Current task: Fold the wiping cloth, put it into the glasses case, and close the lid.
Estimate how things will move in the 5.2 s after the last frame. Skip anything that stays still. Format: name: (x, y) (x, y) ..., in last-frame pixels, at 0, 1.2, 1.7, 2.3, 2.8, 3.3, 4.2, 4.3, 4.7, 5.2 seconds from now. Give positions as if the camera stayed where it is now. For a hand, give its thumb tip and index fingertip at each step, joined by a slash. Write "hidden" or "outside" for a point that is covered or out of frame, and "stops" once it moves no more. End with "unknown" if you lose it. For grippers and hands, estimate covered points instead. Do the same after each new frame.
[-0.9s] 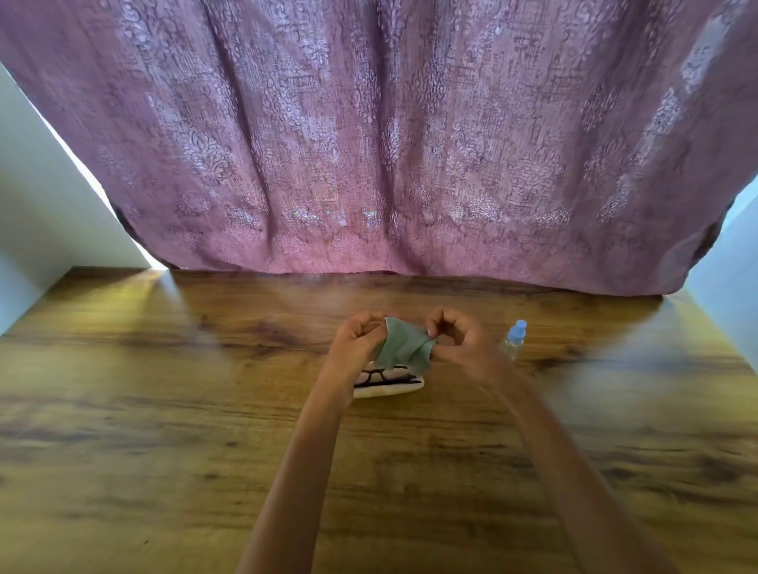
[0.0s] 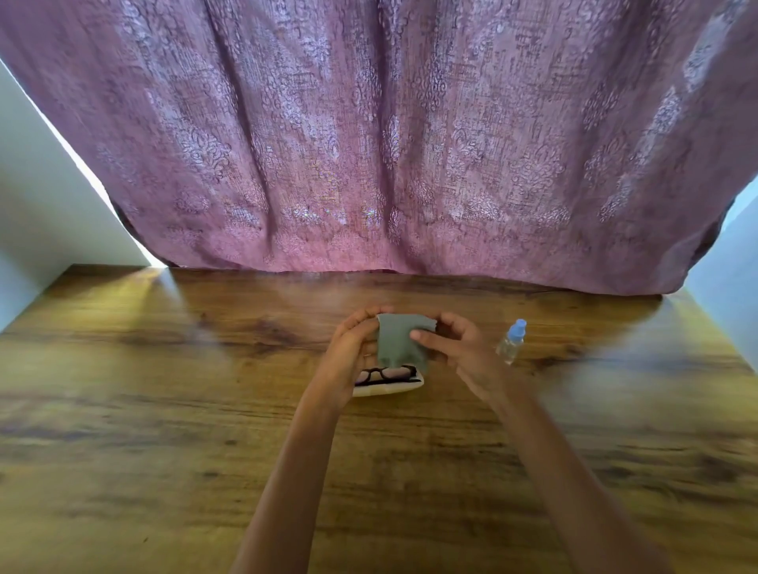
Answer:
grey-green wiping cloth: (404, 338) (406, 342) (412, 344) (373, 361) (384, 379) (388, 381) hidden hidden hidden hidden
left hand: (380, 315)/(396, 313) (395, 338)/(392, 317) (363, 339)/(359, 330) (341, 351)/(340, 348) (341, 352)/(341, 348) (342, 354)/(339, 347) (363, 405)/(333, 348) (362, 401)/(335, 348) (359, 400)/(353, 355) (353, 394)/(352, 357)
right hand: (412, 336)/(411, 322) (418, 328)/(408, 322) (409, 340)/(413, 336) (375, 357)/(379, 349) (395, 373)/(406, 367) (411, 344)/(410, 333) (422, 381)/(416, 369) (419, 388)/(415, 369) (412, 394)/(399, 354) (409, 388)/(401, 355)

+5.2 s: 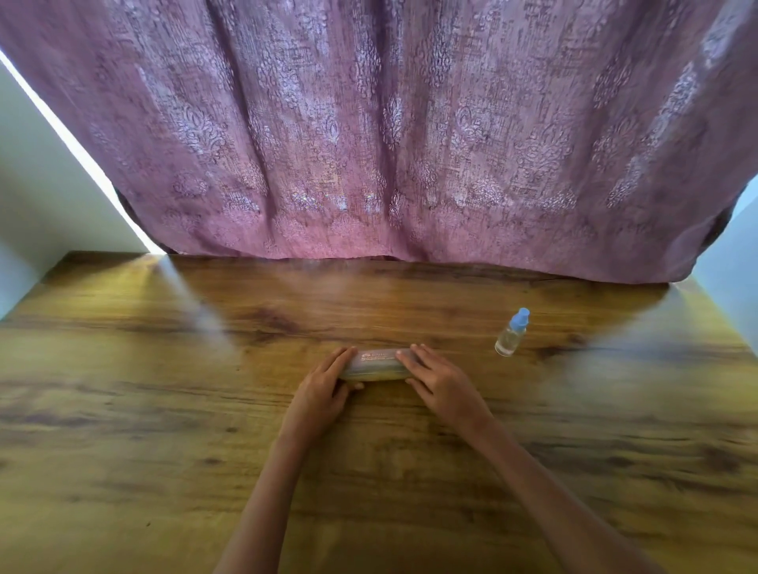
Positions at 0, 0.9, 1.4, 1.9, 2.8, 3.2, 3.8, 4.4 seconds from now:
translucent glasses case: (378, 365) (396, 329) stops
small spray bottle with blue cap: (512, 333) (512, 333) (514, 331) (516, 329) (461, 318) stops
left hand: (354, 382)/(353, 345) (376, 345)/(369, 306) (375, 344)/(364, 307) (375, 345)/(363, 310) (373, 343)/(361, 306) (376, 344)/(358, 304) (371, 341)/(345, 310) (380, 378)/(349, 350)
right hand: (411, 377)/(403, 343) (428, 343)/(417, 314) (483, 305)/(493, 282) (491, 333)/(520, 317) (448, 331)/(458, 322) (448, 334)/(459, 324) (441, 368)/(453, 345) (411, 378)/(433, 346)

